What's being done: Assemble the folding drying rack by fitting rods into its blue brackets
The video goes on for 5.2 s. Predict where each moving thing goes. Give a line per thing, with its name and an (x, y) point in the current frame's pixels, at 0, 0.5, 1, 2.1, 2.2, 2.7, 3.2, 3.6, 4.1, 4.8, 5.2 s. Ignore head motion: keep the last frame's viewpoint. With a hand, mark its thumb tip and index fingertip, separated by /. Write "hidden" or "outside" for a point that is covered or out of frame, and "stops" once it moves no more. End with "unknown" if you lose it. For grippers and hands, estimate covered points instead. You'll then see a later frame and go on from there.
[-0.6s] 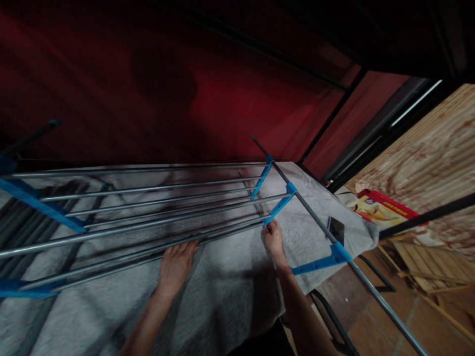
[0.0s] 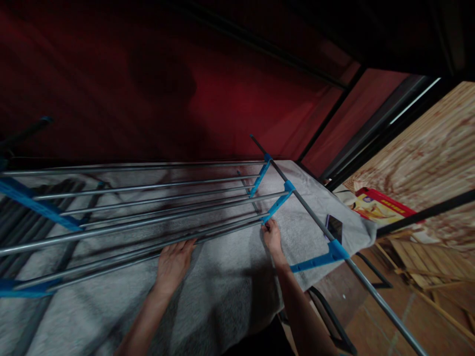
drying rack frame with blue brackets: (177, 209) (176, 211) (171, 217) (168, 220) (168, 220) (173, 219) (178, 211) (176, 209) (174, 214) (182, 210) (182, 210)
left hand: (192, 247)/(196, 240) (192, 248)/(196, 240) (193, 249)/(196, 245) (198, 249)/(196, 250) (198, 249)/(196, 251) (198, 247)/(197, 249) (198, 244)/(194, 244) (197, 244)/(194, 245) (198, 250)/(198, 242) (118, 336)/(104, 320) (116, 335)/(96, 321)

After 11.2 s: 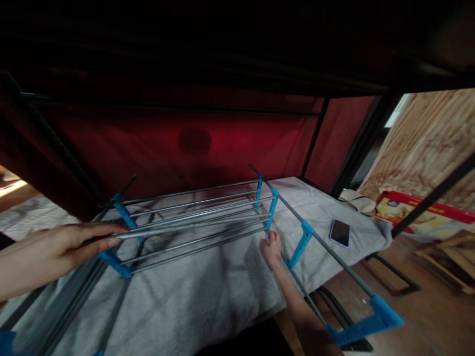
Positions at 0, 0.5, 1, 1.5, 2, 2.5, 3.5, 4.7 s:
silver metal rod: hidden (190, 237) (204, 257) (212, 267) (201, 271) (201, 256) (207, 241) (202, 236)
right hand: (264, 241)/(265, 231) (265, 240)/(266, 237) (269, 238)/(272, 238) (274, 246)/(274, 246) (265, 244)/(267, 246) (256, 224)/(259, 228) (258, 213)/(262, 214) (274, 216)/(276, 207)

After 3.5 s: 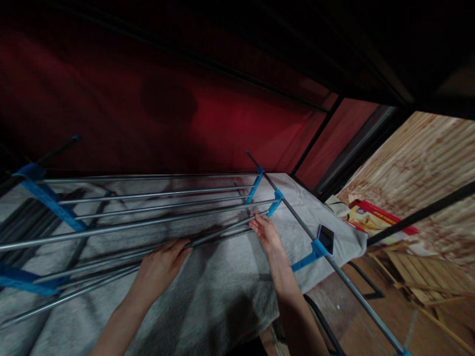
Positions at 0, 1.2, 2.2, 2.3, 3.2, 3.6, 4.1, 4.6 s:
silver metal rod: (186, 247) (180, 240) (181, 233) (181, 233) (174, 237) (173, 241) (180, 242) (179, 238)
left hand: (187, 249)/(190, 243) (186, 242)/(190, 237) (186, 236)/(191, 234) (185, 236)/(190, 234) (189, 238)/(192, 231) (187, 244)/(192, 238) (169, 251)/(179, 241) outside
right hand: (255, 216)/(258, 217) (271, 221)/(274, 210) (272, 222)/(275, 210) (272, 222)/(275, 210) (271, 222)/(275, 210) (256, 238)/(254, 225) (220, 238)/(207, 227) (211, 235)/(203, 229)

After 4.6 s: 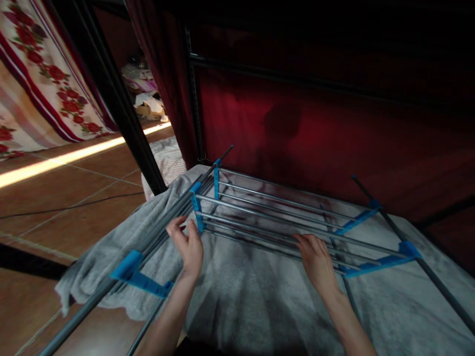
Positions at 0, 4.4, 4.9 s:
right hand: (300, 247)/(292, 237) (203, 215)/(201, 214) (202, 215)/(200, 214)

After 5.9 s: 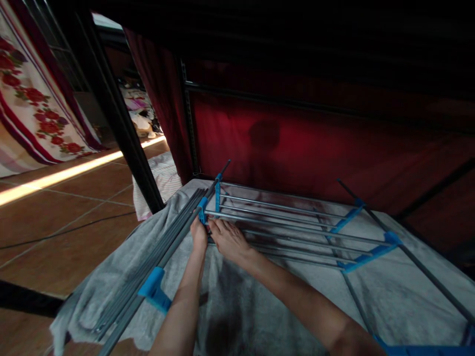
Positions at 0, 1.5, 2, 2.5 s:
left hand: (199, 212)/(204, 216) (194, 201)/(202, 210) stops
right hand: (212, 235)/(208, 223) (227, 217)/(222, 217) stops

